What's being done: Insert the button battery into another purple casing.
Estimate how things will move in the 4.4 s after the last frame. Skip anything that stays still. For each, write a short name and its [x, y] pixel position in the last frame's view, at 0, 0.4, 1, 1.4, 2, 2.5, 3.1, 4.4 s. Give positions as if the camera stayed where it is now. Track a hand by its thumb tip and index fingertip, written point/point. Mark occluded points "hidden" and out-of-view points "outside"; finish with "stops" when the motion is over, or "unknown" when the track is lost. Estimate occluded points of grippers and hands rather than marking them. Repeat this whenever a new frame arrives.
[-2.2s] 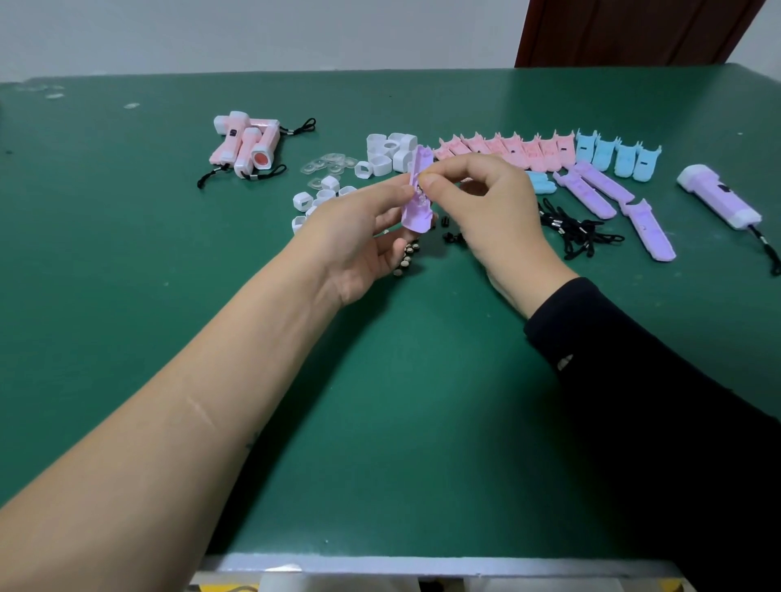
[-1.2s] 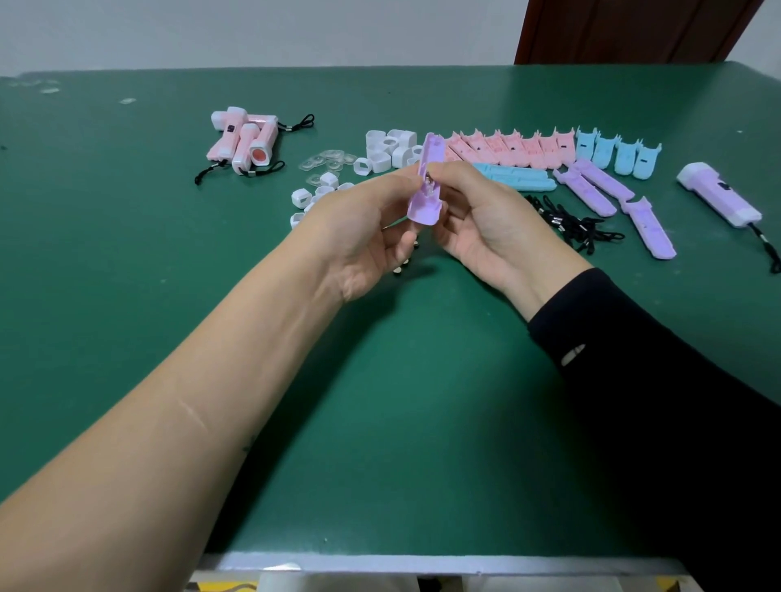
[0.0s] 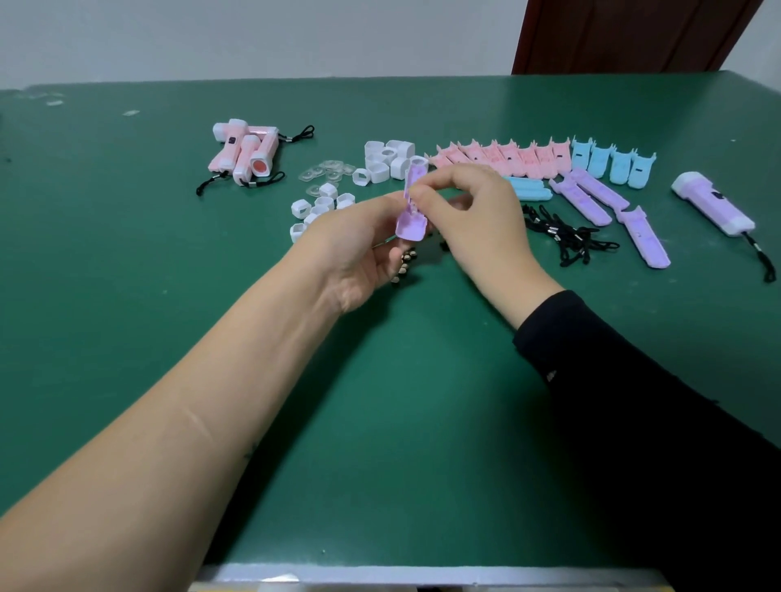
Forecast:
purple flashlight casing half: [414, 201] [401, 199] [407, 217] [415, 217] [417, 217] [419, 220] [422, 221] [436, 183]
silver button battery: [409, 199] [401, 200] [402, 216] [410, 214] [414, 216] [416, 217] hidden [432, 191]
left hand: [417, 208]/[426, 204] [389, 212]/[416, 198] [385, 178]/[402, 201] [398, 185]/[405, 179] [400, 188]/[401, 173] [402, 191]/[403, 175] [406, 193]/[409, 179] [423, 199]/[436, 195]
right hand: [415, 192]/[413, 190] [430, 203]/[435, 212] [417, 213]/[410, 204] [409, 211]/[404, 216] [417, 218]/[408, 220] [415, 216]/[408, 221] [416, 220]/[414, 221] [443, 154]/[428, 153]

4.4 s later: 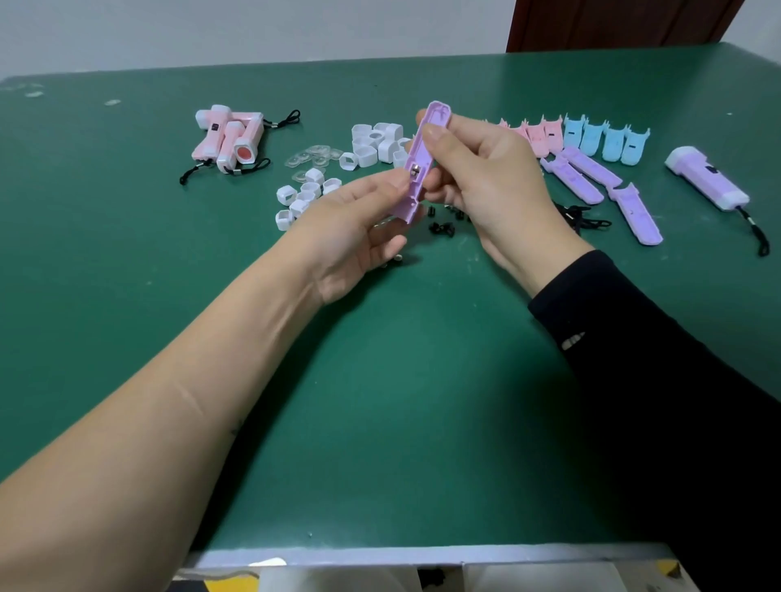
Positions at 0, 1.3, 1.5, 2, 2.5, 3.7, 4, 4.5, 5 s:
purple flashlight casing half: [420, 162] [408, 158] [409, 160] [409, 166] [412, 173] [364, 153] [367, 157] [373, 160] [392, 168]
silver button battery: [416, 171] [409, 169] [408, 168] hidden hidden [363, 160] [366, 163] [372, 166] [390, 172]
silver button battery: hidden hidden hidden hidden hidden hidden [394, 241] [416, 183] [402, 153]
left hand: [408, 180]/[421, 176] [414, 188]/[421, 180] [417, 189]/[425, 183] [417, 198]/[419, 191] [419, 200]/[421, 197] [371, 165]/[378, 169] [372, 168]/[380, 172] [377, 172]/[384, 178] [397, 177]/[404, 189]
right hand: [426, 132]/[410, 131] [404, 173]/[387, 172] [410, 180]/[385, 169] [405, 182]/[382, 171] [413, 191]/[385, 176] [397, 234]/[389, 233] [385, 233]/[392, 234] [426, 176]/[416, 184] [410, 163]/[405, 156]

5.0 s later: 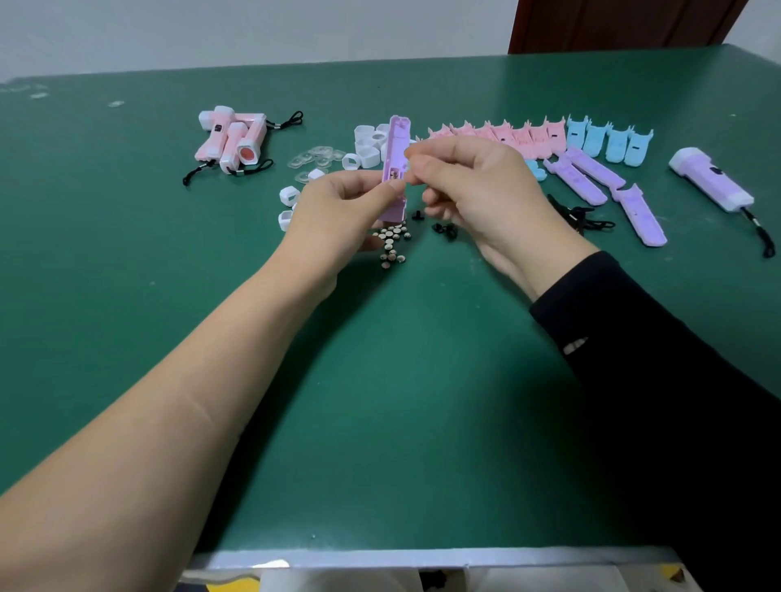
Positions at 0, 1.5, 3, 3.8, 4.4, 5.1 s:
purple flashlight casing half: [395, 168] [438, 191] [411, 185] stops
silver button battery: [394, 173] hidden hidden [409, 184] hidden hidden
silver button battery: [406, 154] hidden hidden [409, 174] hidden hidden
left hand: [401, 177]/[408, 190] [438, 207]/[435, 191] [423, 207]/[427, 197] stops
right hand: [414, 164]/[409, 157] [440, 150]/[439, 142] [409, 175]/[399, 166] [412, 173]/[401, 166] [411, 178]/[414, 154] [408, 185]/[395, 182]

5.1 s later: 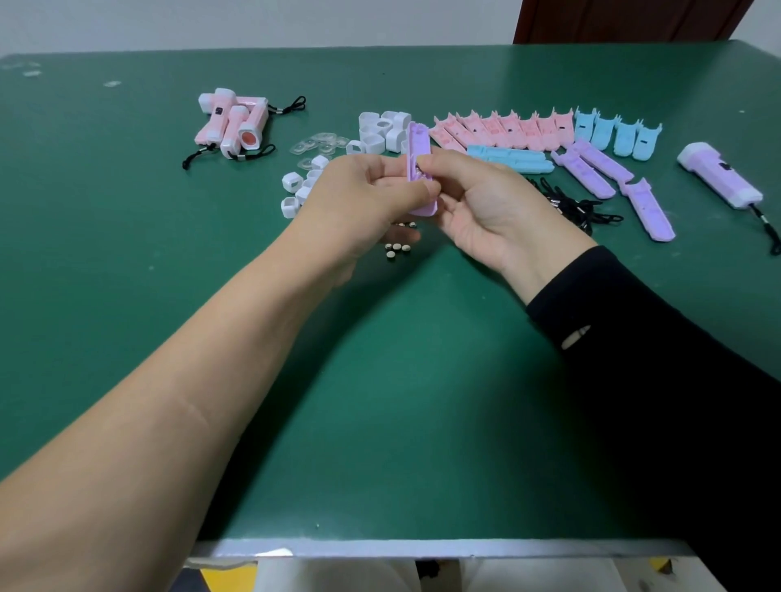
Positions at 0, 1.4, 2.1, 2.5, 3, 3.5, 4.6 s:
purple flashlight casing half: [421, 170] [418, 173] [419, 175] [404, 167] [413, 174] [406, 175] [414, 185]
left hand: [432, 192]/[440, 186] [431, 194]/[435, 194] [428, 180]/[435, 194] [397, 178]/[409, 176] [388, 176]/[400, 165] [400, 170]/[413, 154] [401, 177]/[413, 175]
right hand: [415, 173]/[402, 170] [414, 167]/[399, 164] [419, 158]/[420, 169] [416, 228]/[422, 232] [432, 168]/[437, 153] [405, 171]/[409, 183] [412, 177]/[407, 184]

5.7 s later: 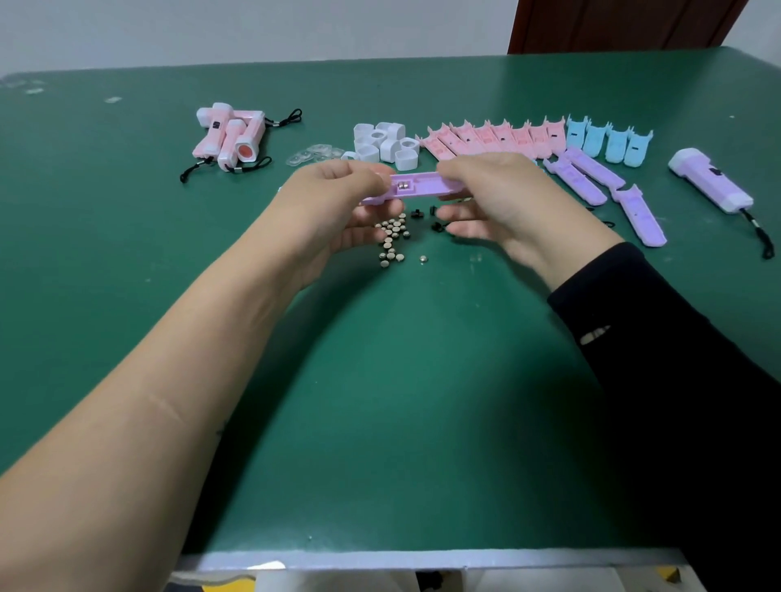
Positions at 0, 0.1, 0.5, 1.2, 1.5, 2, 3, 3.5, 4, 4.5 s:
purple flashlight casing half: [414, 187] [404, 189] [398, 183] [400, 183] [405, 189] [412, 196] [414, 201] [416, 195] stops
silver button battery: [423, 259] [423, 259] [423, 258] [422, 260] [433, 168] [419, 181] [418, 189] stops
left hand: [386, 186]/[395, 179] [378, 182]/[385, 174] [374, 175]/[380, 178] [385, 187]/[387, 186] [392, 194]/[397, 190] [408, 194]/[424, 186] [409, 192]/[428, 195] [406, 195]/[435, 192] [404, 199]/[436, 193] [402, 202]/[435, 192]
right hand: [436, 173]/[434, 179] [443, 191]/[446, 202] [416, 266]/[422, 255] [414, 265]/[422, 263] [434, 155]/[435, 167] [421, 174]/[418, 184] [430, 182]/[423, 189] [414, 195]/[419, 191] [416, 194]/[412, 191] [418, 189]/[407, 190]

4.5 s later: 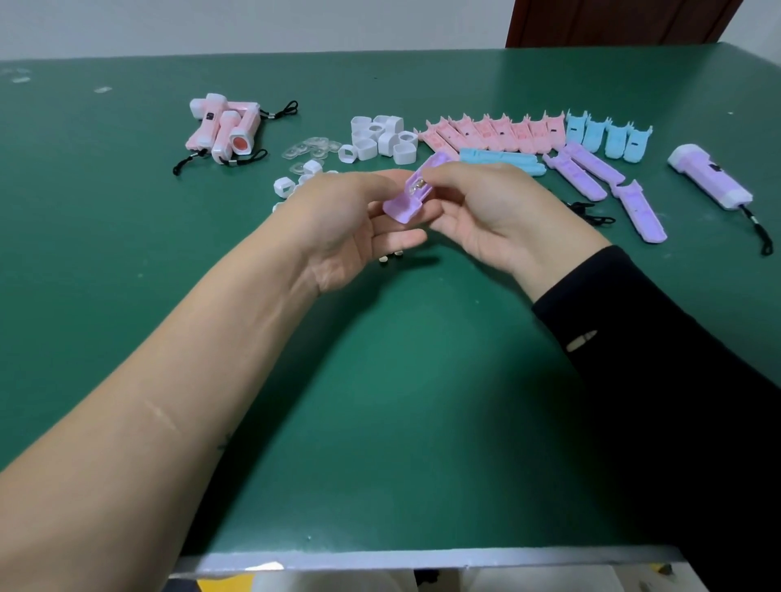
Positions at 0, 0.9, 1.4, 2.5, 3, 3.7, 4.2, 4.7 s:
purple flashlight casing half: [417, 187] [399, 180] [387, 184] [384, 183] stops
silver button battery: [420, 183] [396, 177] hidden [382, 172] hidden hidden hidden [380, 179]
left hand: [402, 196]/[435, 186] [375, 146]/[390, 162] [395, 179]/[387, 160] [398, 190]/[395, 180] [400, 181]/[404, 183] [390, 158]/[395, 179] [386, 152]/[392, 191] [379, 135]/[387, 176]
right hand: [418, 183]/[407, 184] [415, 180]/[413, 172] [388, 198]/[402, 178] [375, 212]/[391, 189] [381, 215]/[395, 191] [378, 209]/[389, 190] stops

